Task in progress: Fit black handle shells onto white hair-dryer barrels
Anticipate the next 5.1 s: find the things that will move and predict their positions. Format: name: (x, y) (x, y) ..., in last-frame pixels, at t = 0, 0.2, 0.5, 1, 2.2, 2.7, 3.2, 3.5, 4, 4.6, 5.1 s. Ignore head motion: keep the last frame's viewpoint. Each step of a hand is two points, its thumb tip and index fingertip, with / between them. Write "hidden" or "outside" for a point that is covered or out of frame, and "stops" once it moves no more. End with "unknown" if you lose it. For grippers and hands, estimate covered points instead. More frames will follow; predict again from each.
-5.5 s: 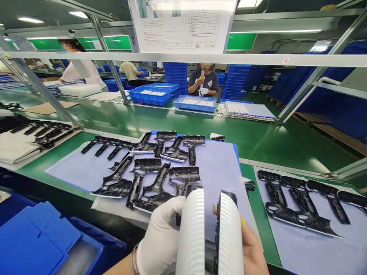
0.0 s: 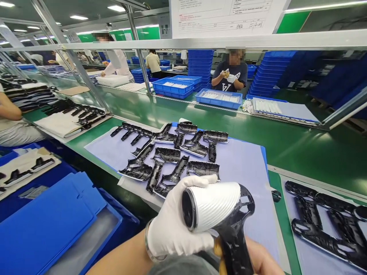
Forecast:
white and black hair-dryer shell half: (222, 212) (226, 216) (229, 215) (235, 224) outside outside outside outside outside outside (251, 266)
white and black hair-dryer shell half: hidden hidden hidden (232, 192) (266, 240) (265, 248) (261, 263) (264, 269) (271, 269) (269, 263) outside
left hand: (221, 251)/(207, 186) (226, 255)/(207, 189) (226, 266)/(208, 190) outside/(215, 195) outside/(229, 212) outside/(229, 212) outside/(236, 216) outside/(237, 219) outside/(243, 220) outside/(236, 217) outside/(241, 220)

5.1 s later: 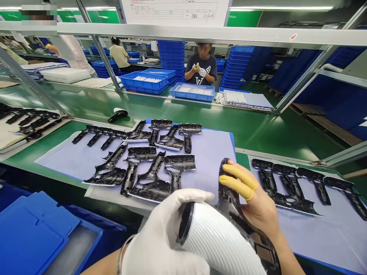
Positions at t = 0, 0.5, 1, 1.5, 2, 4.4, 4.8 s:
white and black hair-dryer shell half: (214, 233) (210, 210) (206, 193) (243, 125) (229, 125) (188, 123) (188, 123)
white and black hair-dryer shell half: (227, 238) (210, 228) (206, 181) (242, 124) hidden hidden hidden
white and black hair-dryer shell half: (189, 133) (189, 133) (189, 133) (189, 133) (189, 133) (196, 225) (201, 226)
white and black hair-dryer shell half: (170, 139) (170, 139) (170, 139) (170, 139) (170, 139) (220, 224) (226, 223)
left hand: outside/(206, 198) (191, 198)/(195, 186) (183, 170)/(201, 178) unknown

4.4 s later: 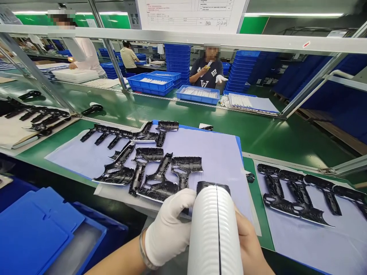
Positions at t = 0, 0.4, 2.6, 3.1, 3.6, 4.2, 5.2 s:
white and black hair-dryer shell half: (205, 229) (210, 230) (199, 198) (208, 198) (217, 203) (222, 220) (230, 250)
white and black hair-dryer shell half: (229, 229) (235, 229) hidden hidden (214, 180) (221, 194) (232, 222)
left hand: (197, 207)/(200, 213) (213, 223)/(199, 211) (185, 236)/(182, 179) (195, 231)/(185, 175) (200, 252)/(189, 179) (203, 255)/(199, 184) outside/(203, 200)
right hand: (212, 223)/(206, 207) (213, 235)/(205, 201) unknown

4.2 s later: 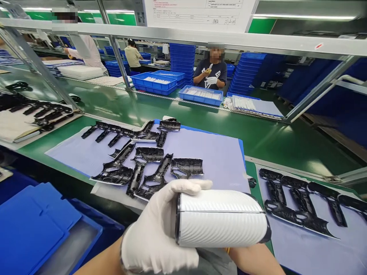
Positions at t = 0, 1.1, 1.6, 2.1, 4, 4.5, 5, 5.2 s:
white and black hair-dryer shell half: (222, 229) (244, 269) hidden hidden (260, 129) (246, 132) (236, 133) (233, 132)
white and black hair-dryer shell half: (222, 201) (236, 233) (245, 247) (242, 252) (257, 120) hidden hidden hidden
left hand: (202, 271)/(200, 190) outside/(204, 209) outside/(209, 210) outside/(208, 211) (204, 186)/(213, 182) unknown
right hand: (211, 234)/(195, 220) (221, 219)/(211, 196) unknown

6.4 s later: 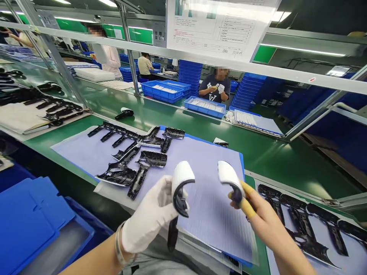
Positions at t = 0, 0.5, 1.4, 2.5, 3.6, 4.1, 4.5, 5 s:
white and black hair-dryer shell half: (181, 189) (203, 232) (206, 230) (178, 225) (206, 209) (207, 210) (206, 210) (207, 220)
white and black hair-dryer shell half: (231, 182) (233, 235) (227, 221) (195, 215) hidden hidden hidden (208, 195)
left hand: (189, 204)/(182, 188) (208, 225)/(209, 214) (211, 233)/(194, 191) (178, 199)/(189, 211) (197, 238)/(189, 186) (205, 235)/(189, 184) (205, 234)/(187, 182) (210, 241)/(181, 186)
right hand: (234, 197)/(229, 186) (223, 233)/(217, 208) (222, 230)/(205, 216) unknown

